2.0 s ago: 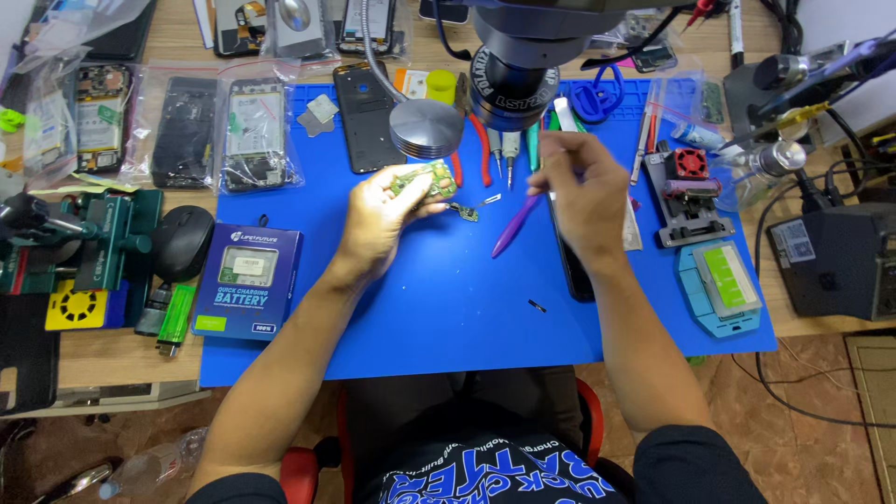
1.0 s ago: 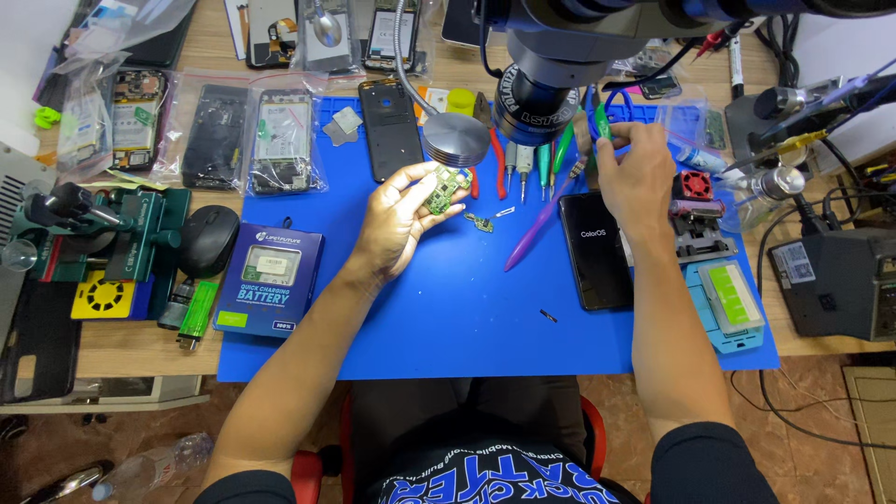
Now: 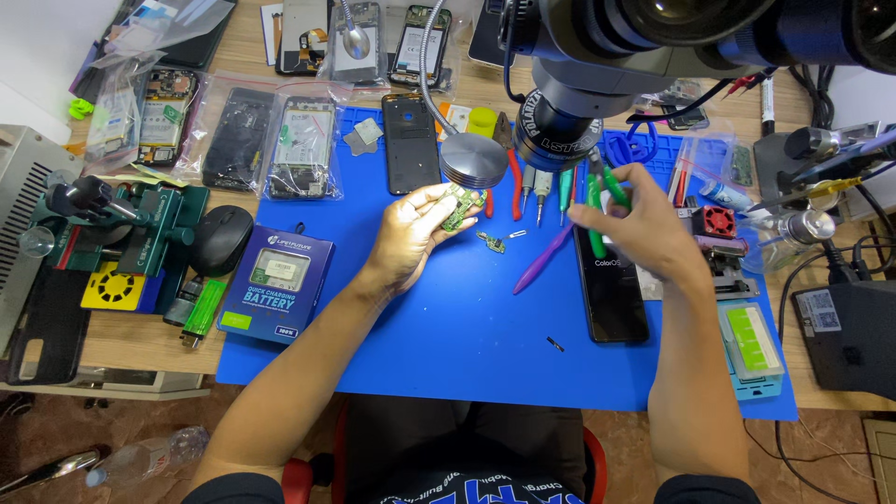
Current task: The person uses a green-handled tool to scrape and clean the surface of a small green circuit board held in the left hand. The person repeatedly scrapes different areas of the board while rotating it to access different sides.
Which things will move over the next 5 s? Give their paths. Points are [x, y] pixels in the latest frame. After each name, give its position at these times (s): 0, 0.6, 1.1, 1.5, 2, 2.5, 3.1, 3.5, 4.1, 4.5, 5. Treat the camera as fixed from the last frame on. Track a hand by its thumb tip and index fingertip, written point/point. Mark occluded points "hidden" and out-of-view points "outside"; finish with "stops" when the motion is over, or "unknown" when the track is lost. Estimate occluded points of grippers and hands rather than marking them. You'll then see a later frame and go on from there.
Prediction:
small green circuit board: [462, 207] [462, 209] [462, 210] [461, 210] [460, 209] [462, 213] [457, 207] [459, 204] [441, 196] stops
green-handled cutting pliers: [601, 200] [510, 221] [511, 221] [510, 222] [517, 219] [521, 218] [530, 213] stops
left hand: [455, 199]/[462, 189] [462, 206]/[462, 186] [476, 211]/[477, 187] [475, 209]/[476, 187] [424, 176]/[473, 182] [425, 185]/[472, 186] [440, 187]/[474, 180] [447, 189]/[467, 177] [457, 209]/[429, 160] stops
right hand: [568, 222]/[598, 193] [496, 227]/[503, 191] [493, 225]/[504, 193] [492, 224]/[502, 191] [500, 220]/[512, 187] [501, 219]/[513, 186] [512, 213]/[521, 178] [516, 212]/[526, 174] stops

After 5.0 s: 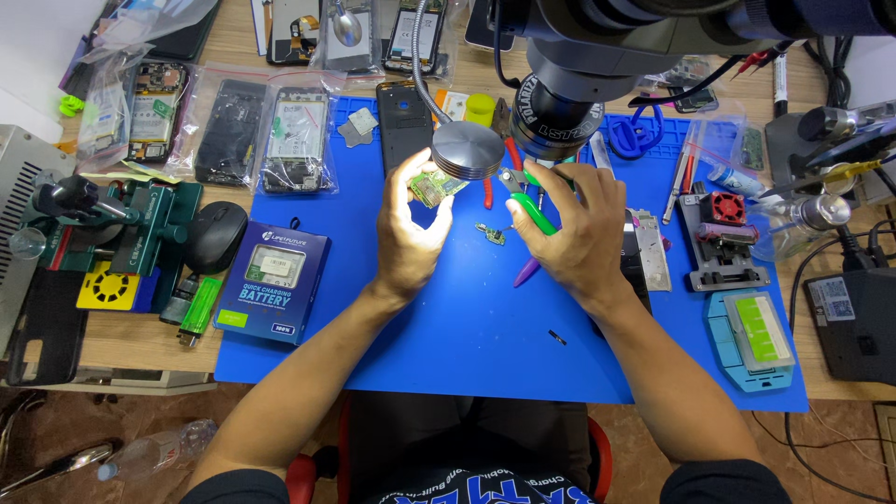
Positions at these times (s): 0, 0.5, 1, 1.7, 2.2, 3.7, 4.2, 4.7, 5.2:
small green circuit board: [433, 186] [434, 186] [432, 185] [458, 202] [470, 205] [468, 203] [459, 196] [464, 191] [464, 191]
green-handled cutting pliers: [532, 200] [532, 200] [532, 201] [532, 208] [521, 211] [518, 212] [513, 215] stops
left hand: [449, 201]/[424, 152] [447, 199]/[429, 154] [445, 197]/[426, 157] [445, 189]/[463, 175] [462, 194]/[475, 185] [459, 198]/[470, 183] [452, 196]/[454, 183] [465, 198]/[467, 180] [473, 200]/[475, 179]
right hand: [516, 201]/[526, 162] [515, 200]/[527, 162] [513, 203]/[524, 165] [514, 209]/[523, 172] [503, 213]/[509, 179] [499, 212]/[509, 181] [494, 216]/[504, 189] stops

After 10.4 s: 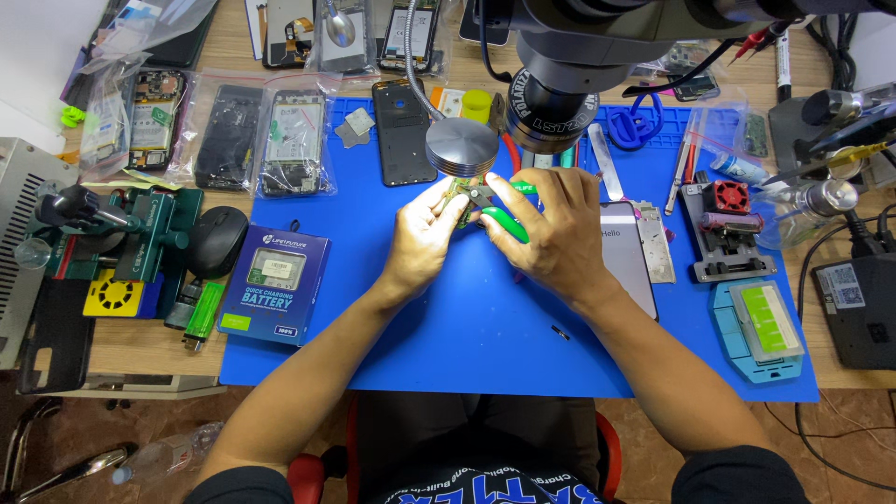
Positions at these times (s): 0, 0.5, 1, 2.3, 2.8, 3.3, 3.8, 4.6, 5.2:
left hand: [470, 196]/[472, 167] [470, 197]/[472, 167] [462, 200]/[468, 177] [469, 195]/[466, 170] [468, 191]/[463, 167] [469, 193]/[460, 162] [463, 196]/[459, 168] [455, 186]/[450, 155] [465, 195]/[463, 171]

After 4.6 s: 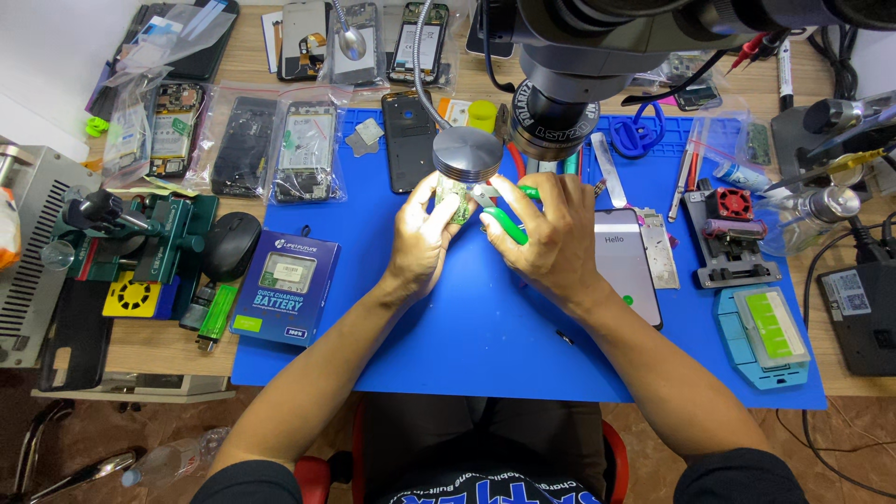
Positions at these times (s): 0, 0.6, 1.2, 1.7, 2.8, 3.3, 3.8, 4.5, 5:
left hand: [461, 192]/[456, 163] [471, 201]/[469, 178] [475, 201]/[471, 173] [475, 201]/[471, 171] [476, 202]/[471, 170] [477, 203]/[470, 171] [456, 196]/[457, 176] [451, 192]/[443, 174] [444, 190]/[439, 176]
right hand: [487, 215]/[495, 178] [486, 215]/[494, 185] [487, 217]/[496, 190] [489, 219]/[500, 194] [488, 219]/[498, 192] [488, 222]/[498, 195] [488, 223]/[497, 197] [491, 221]/[500, 196] [490, 214]/[499, 182]

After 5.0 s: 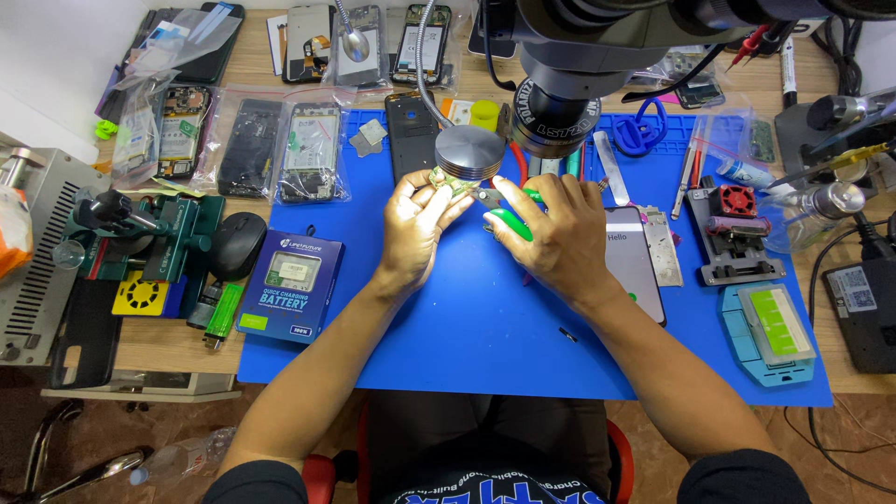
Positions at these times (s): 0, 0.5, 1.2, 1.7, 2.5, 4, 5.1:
small green circuit board: [454, 183] [465, 186] [472, 190] [466, 188] [466, 189] [466, 193] [470, 203]
left hand: [446, 189]/[442, 175] [446, 185]/[445, 164] [451, 185]/[457, 167] [454, 187]/[460, 168] [455, 189]/[459, 170] [450, 189]/[455, 173] [470, 201]/[466, 175]
right hand: [492, 212]/[501, 180] [494, 213]/[503, 179] [496, 210]/[496, 177] [491, 213]/[489, 186] stops

